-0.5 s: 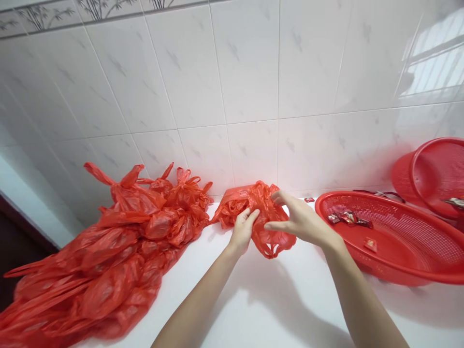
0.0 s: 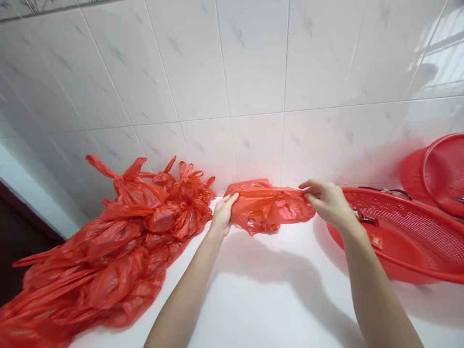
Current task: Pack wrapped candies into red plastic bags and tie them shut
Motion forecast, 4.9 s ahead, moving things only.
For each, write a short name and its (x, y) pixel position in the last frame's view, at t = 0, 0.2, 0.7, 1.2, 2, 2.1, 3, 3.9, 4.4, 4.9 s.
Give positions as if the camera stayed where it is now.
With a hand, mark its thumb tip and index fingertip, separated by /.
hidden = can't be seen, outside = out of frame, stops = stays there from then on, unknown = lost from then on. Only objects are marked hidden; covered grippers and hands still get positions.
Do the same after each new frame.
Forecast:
red plastic bag: (272, 208) (273, 204) (278, 216) (268, 214) (261, 210) (265, 211) (266, 239) (277, 255) (278, 256) (281, 257)
handful of wrapped candies: (364, 217) (364, 217) (364, 217) (364, 217) (364, 217) (364, 217) (364, 217) (364, 217) (348, 216) (336, 213)
left hand: (242, 193)/(240, 198) (240, 194)/(237, 190) (253, 220)/(266, 215) (258, 216)/(257, 190) (243, 217)/(239, 189) (246, 228)/(246, 195) (225, 248)/(249, 234) (244, 251)/(248, 247) (239, 255)/(246, 258) (238, 259)/(246, 260)
right hand: (309, 197)/(297, 191) (313, 192)/(302, 190) (294, 205)/(287, 213) (273, 206)/(277, 182) (291, 212)/(280, 202) (292, 216)/(287, 196) (301, 231)/(286, 211) unknown

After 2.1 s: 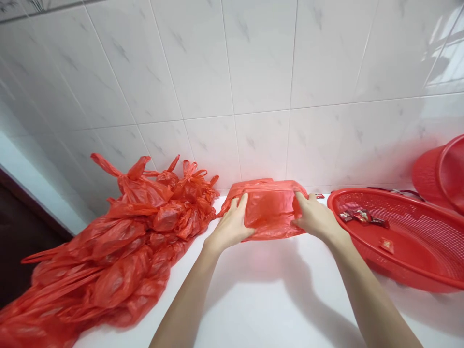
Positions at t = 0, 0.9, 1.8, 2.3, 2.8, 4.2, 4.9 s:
red plastic bag: (270, 212) (272, 240) (282, 256) (283, 258) (286, 258) (282, 260) (282, 260)
handful of wrapped candies: (363, 217) (363, 217) (363, 217) (357, 217) (345, 214) (344, 217) (296, 202)
left hand: (251, 228)/(250, 195) (229, 249)/(253, 235) (248, 252)/(252, 248) (243, 256)/(250, 259) (242, 259)/(250, 261) (247, 254)/(252, 241) (254, 272)/(259, 263)
right hand: (298, 217)/(293, 196) (308, 233)/(292, 212) unknown

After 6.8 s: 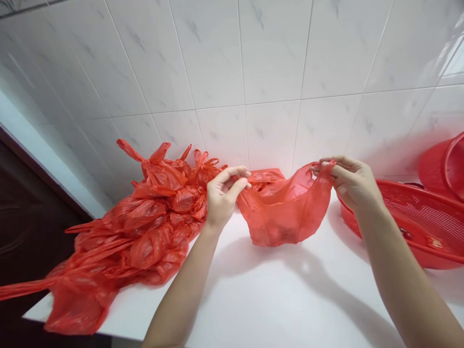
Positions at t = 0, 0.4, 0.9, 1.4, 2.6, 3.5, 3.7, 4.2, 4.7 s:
red plastic bag: (283, 213) (280, 223) (265, 219) (277, 220) (280, 230) (278, 215) (266, 216) (270, 207) (264, 213)
left hand: (248, 177)/(247, 171) (279, 189)/(277, 175) (259, 179)/(258, 170) (244, 196)/(249, 188) (275, 216)/(288, 222) (278, 188)/(280, 201) (274, 187)/(276, 200) (257, 184)/(254, 190) (252, 184)/(244, 192)
right hand: (323, 162)/(324, 163) (284, 184)/(280, 179) (265, 202)/(256, 205) (277, 188)/(277, 192) (269, 193)/(271, 208) (278, 188)/(271, 187) (274, 192)/(264, 181) (279, 202)/(278, 213) (280, 218)/(289, 230)

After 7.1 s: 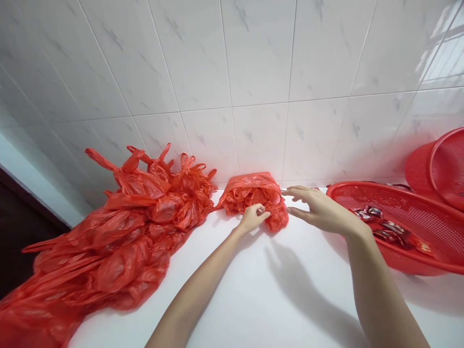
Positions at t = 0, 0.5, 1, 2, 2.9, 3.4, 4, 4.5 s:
red plastic bag: (276, 217) (271, 208) (260, 200) (267, 217) (272, 245) (260, 227) (271, 238) (265, 237)
left hand: (271, 212)/(263, 215) (248, 189)/(245, 194) (223, 178)/(223, 182) (248, 206)/(256, 204) (248, 212)/(247, 221) (221, 200)/(223, 206) (256, 234)/(254, 244) (240, 250)/(240, 245)
right hand: (286, 206)/(278, 197) (288, 209)/(276, 198) (306, 200)/(312, 206) (274, 205)/(288, 202) (281, 222)/(267, 223) (290, 250)/(277, 242) (288, 261)/(273, 245) (292, 249)/(279, 236)

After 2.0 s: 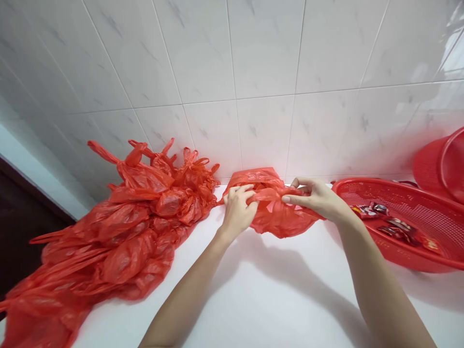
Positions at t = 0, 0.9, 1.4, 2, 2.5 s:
red plastic bag: (279, 212) (285, 240) (269, 222) (278, 233) (271, 232)
left hand: (253, 201)/(261, 199) (253, 207)/(253, 216) (225, 194)/(228, 201) (260, 229)/(258, 239) (244, 245)/(244, 240)
right hand: (281, 200)/(295, 197) (288, 217)/(273, 218) (295, 245)/(281, 238) (293, 256)/(277, 241) (296, 244)/(283, 231)

